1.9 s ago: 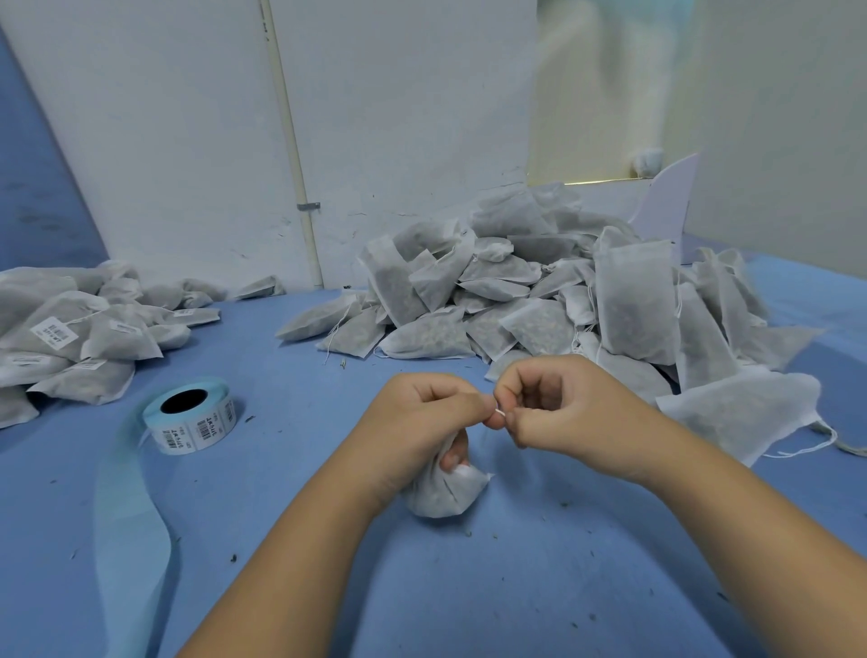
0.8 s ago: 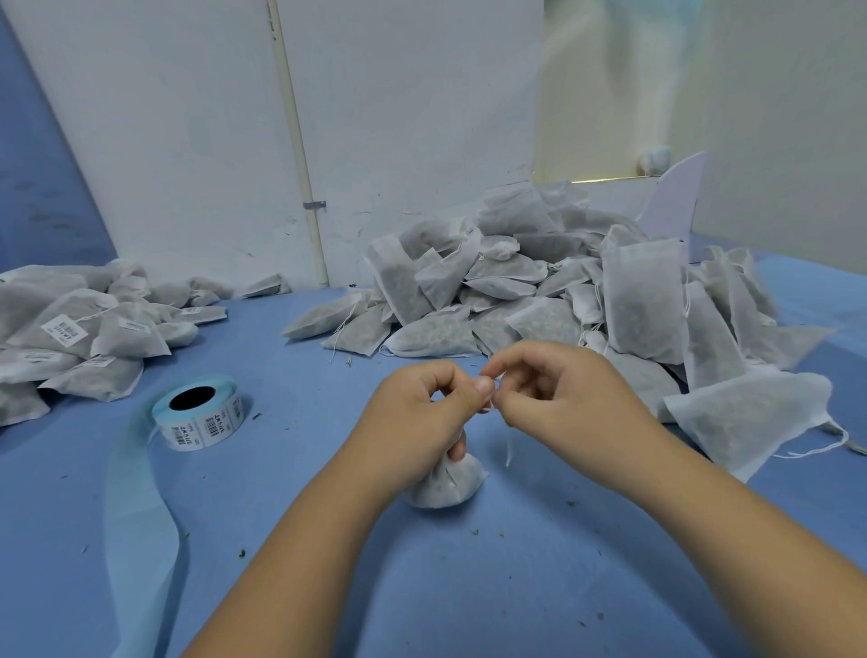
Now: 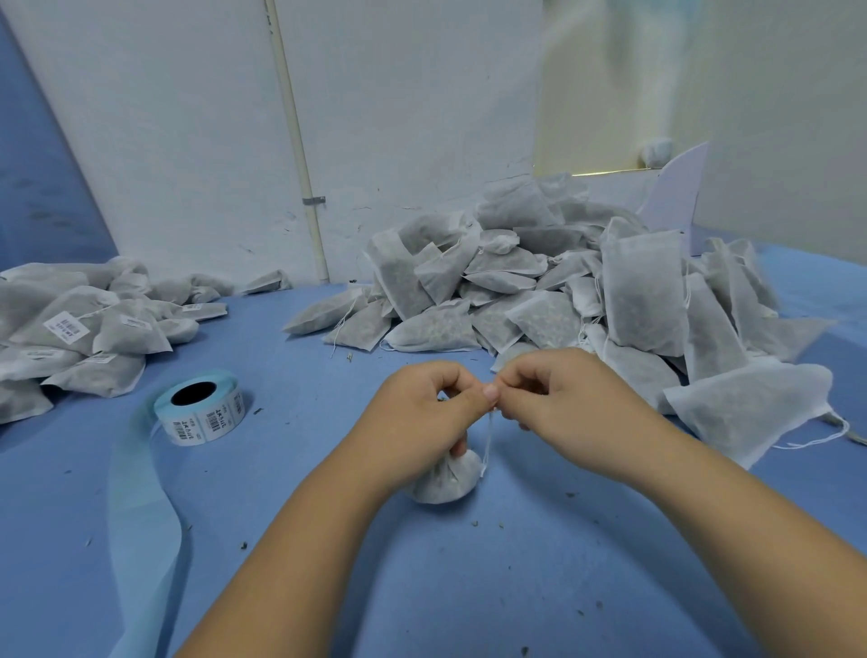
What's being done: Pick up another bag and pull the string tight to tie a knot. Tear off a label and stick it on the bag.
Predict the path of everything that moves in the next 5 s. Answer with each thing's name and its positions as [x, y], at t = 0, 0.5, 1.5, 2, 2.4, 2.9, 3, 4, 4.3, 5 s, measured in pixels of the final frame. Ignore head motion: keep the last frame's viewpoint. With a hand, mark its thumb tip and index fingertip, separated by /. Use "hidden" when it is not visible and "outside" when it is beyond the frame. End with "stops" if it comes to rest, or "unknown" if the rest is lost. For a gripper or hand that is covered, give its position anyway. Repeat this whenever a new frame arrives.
white filled drawstring bag: [446, 472] [443, 472] [443, 471] [449, 470] [440, 466] [446, 454] [458, 442] [452, 418] [441, 406] [168, 361]
left hand: [498, 384]/[490, 414] [502, 403]/[496, 421] [496, 399]/[489, 420] [489, 398]/[496, 421] [466, 384]/[489, 398] [504, 410]/[487, 425] [509, 435]/[492, 429] [439, 364]/[456, 383] [459, 371]/[475, 394] [177, 343]/[184, 328]
right hand: [487, 385]/[490, 410] [493, 401]/[495, 413] [492, 400]/[487, 407] [487, 396]/[493, 413] [522, 365]/[522, 373] [563, 344]/[556, 350] [570, 341]/[564, 347] [481, 412]/[479, 412] [469, 417]/[455, 405] [321, 454]/[291, 460]

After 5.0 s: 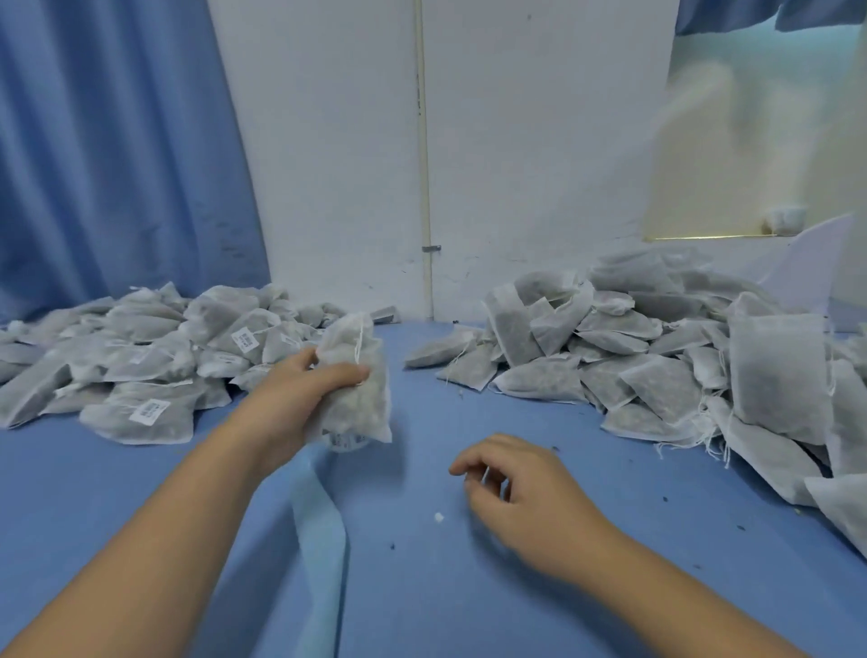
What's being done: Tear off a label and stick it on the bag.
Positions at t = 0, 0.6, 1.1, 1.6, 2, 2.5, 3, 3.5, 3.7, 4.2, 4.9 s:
white filled drawstring bag: [354, 384] [239, 440] [261, 470] [276, 517] [272, 505] [279, 518] [283, 507] [286, 509] [286, 509] [267, 523] [253, 444]
label roll with blue backing strip: [344, 437] [344, 437] [345, 421] [339, 422] [340, 420] [341, 419] [340, 421] stops
white barcode label: hidden hidden [326, 458] [307, 443] [312, 443] [315, 445] [319, 448] [321, 456] [323, 462] [352, 443] [388, 436]
left hand: [365, 371]/[364, 358] [244, 426]/[219, 400] [257, 451]/[263, 426] [287, 487]/[306, 486] [292, 464]/[304, 468] [308, 468]/[301, 483] [308, 481]/[312, 486] [313, 485]/[317, 493] [309, 487]/[311, 494] [289, 482]/[287, 496] [254, 428]/[273, 420]
right hand: [467, 481]/[446, 481] [263, 510]/[307, 491] [361, 465]/[359, 479] [323, 470]/[311, 462] [332, 485]/[319, 481] [311, 463]/[312, 456] [312, 464]/[323, 478] [317, 469]/[326, 478] [326, 471]/[332, 482] [374, 447]/[374, 458] [414, 442]/[409, 453]

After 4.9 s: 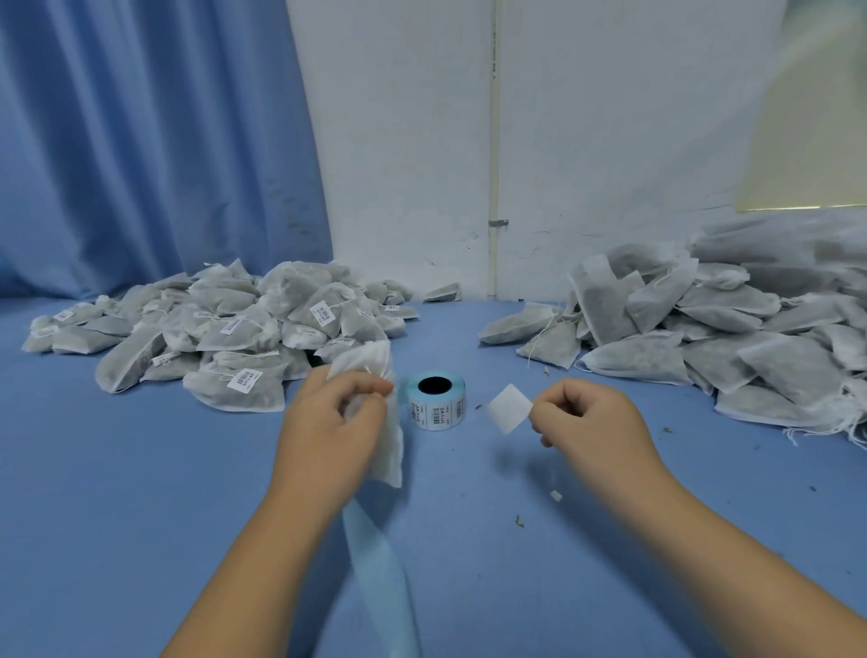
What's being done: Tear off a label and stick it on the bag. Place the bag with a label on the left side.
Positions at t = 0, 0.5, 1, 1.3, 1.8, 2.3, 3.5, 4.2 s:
white filled drawstring bag: [375, 411] [539, 424] [539, 440] [534, 441] [540, 441] [562, 459] [513, 413] [328, 340]
white barcode label: [509, 408] [605, 395] [573, 424] [558, 436] [544, 431] [560, 454] [508, 398] [326, 325]
left hand: [373, 395]/[396, 387] [541, 414]/[560, 385] [548, 445]/[568, 401] [561, 451]/[563, 400] [555, 445]/[563, 390] [575, 469]/[564, 381] [503, 416]/[533, 404] [283, 384]/[296, 379]
right hand: [538, 415]/[535, 427] [633, 408]/[632, 413] [589, 431]/[601, 445] [572, 447]/[578, 456] [564, 460]/[530, 455] [558, 444]/[549, 440] [509, 412]/[503, 406] [329, 340]/[329, 345]

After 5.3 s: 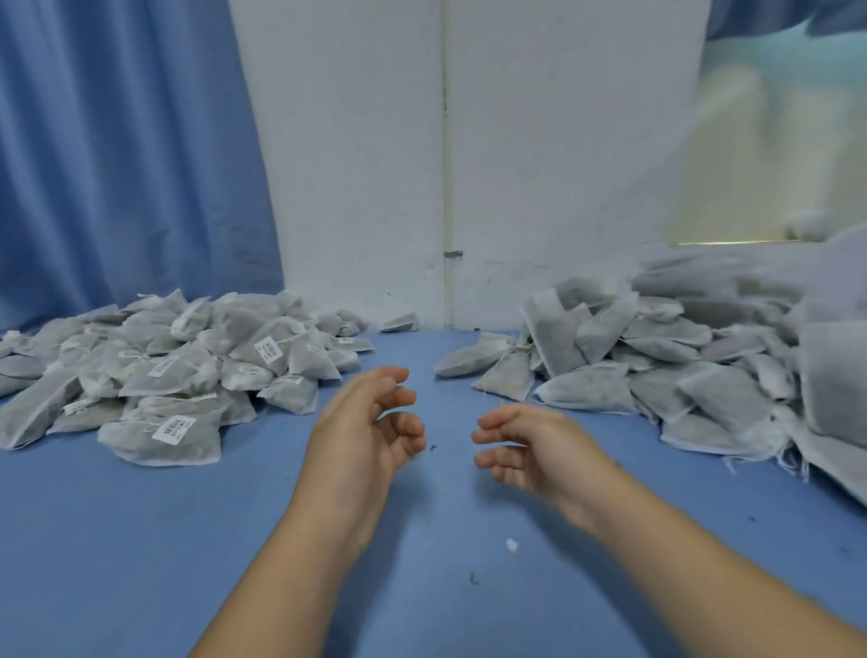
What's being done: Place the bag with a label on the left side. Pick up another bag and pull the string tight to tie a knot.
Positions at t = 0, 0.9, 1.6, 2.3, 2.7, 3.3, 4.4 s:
white filled drawstring bag: [606, 328] [606, 328] [605, 324] [593, 441] [576, 456] [633, 449] [673, 482]
left hand: [395, 381]/[409, 375] [553, 444]/[566, 427] [564, 448]/[581, 431] [546, 388]/[566, 399] [572, 404]/[578, 412] [636, 428]/[639, 410] [685, 504]/[672, 453]
right hand: [497, 435]/[479, 428] [623, 379]/[612, 378] [592, 343]/[594, 343] [616, 495]/[607, 482] [638, 458]/[631, 473] [666, 429]/[660, 447] [821, 380]/[841, 396]

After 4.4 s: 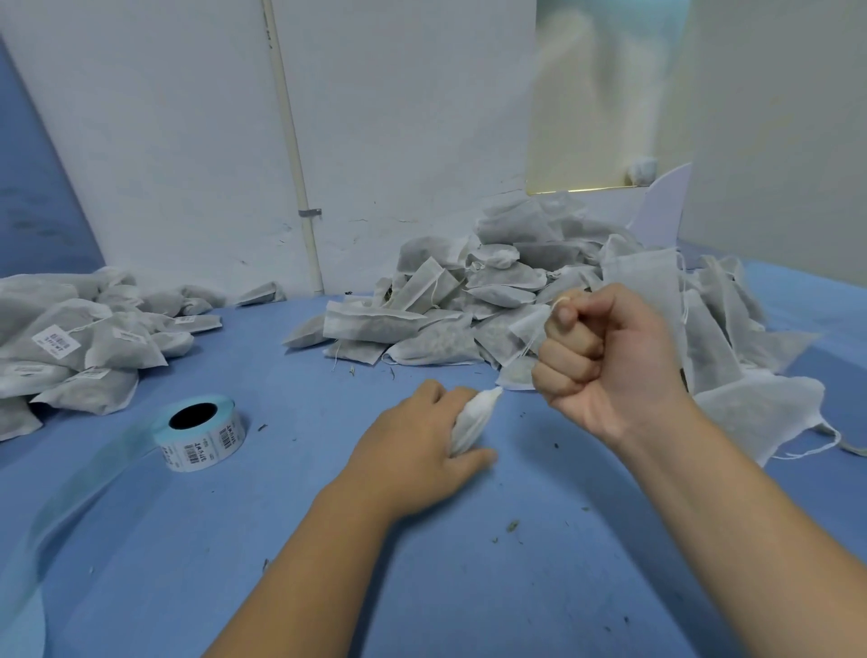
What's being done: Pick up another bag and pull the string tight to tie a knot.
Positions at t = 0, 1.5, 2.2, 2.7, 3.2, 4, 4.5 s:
white filled drawstring bag: [466, 427] [461, 449] [452, 461] [445, 470] [434, 470] [436, 466] [433, 473]
left hand: [489, 445]/[483, 397] [482, 362]/[511, 381] [437, 368]/[469, 333] [496, 394]/[506, 424] [478, 390]/[494, 416] [471, 382]/[487, 406] [471, 395]/[481, 424]
right hand: [571, 310]/[579, 324] [504, 370]/[516, 374] [469, 380]/[477, 391] [502, 371]/[507, 381] [481, 379]/[483, 391] [480, 381]/[476, 386] [481, 400]/[482, 405]

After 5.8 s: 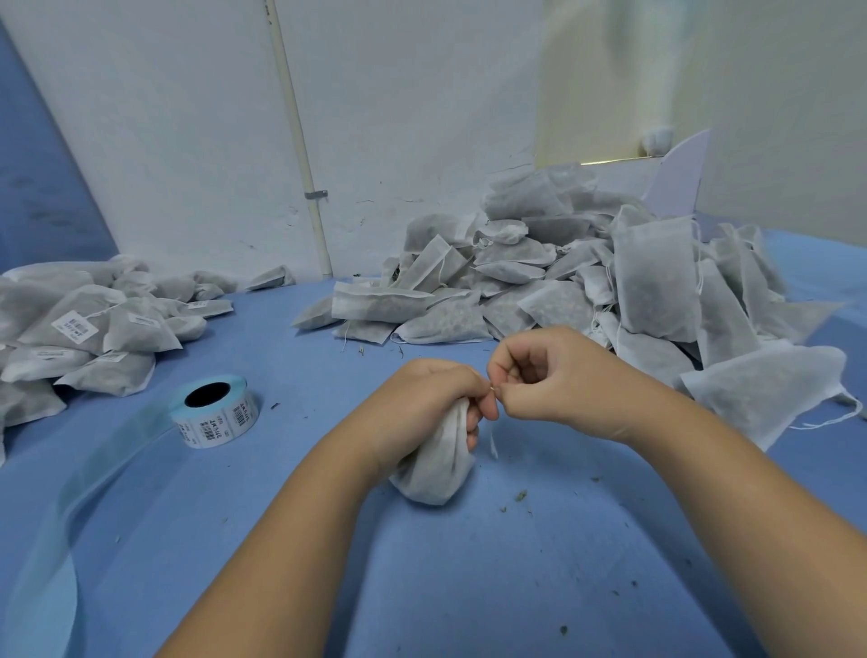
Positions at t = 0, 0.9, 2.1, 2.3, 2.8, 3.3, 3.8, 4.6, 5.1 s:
white filled drawstring bag: [438, 457] [432, 464] [434, 448] [436, 448] [442, 459] [440, 459] [440, 455] [444, 457] [460, 461]
left hand: [489, 388]/[493, 420] [501, 398]/[501, 409] [480, 341]/[488, 368] [475, 342]/[481, 370] [483, 358]/[472, 391] [501, 384]/[490, 399] [495, 373]/[497, 386] [495, 366]/[497, 379] [498, 374]/[503, 385]
right hand: [494, 402]/[494, 406] [512, 406]/[496, 414] [496, 348]/[501, 349] [478, 356]/[474, 348] [487, 376]/[481, 385] [494, 384]/[498, 390] [487, 371]/[494, 373] [492, 368]/[489, 374] [492, 376]/[497, 379]

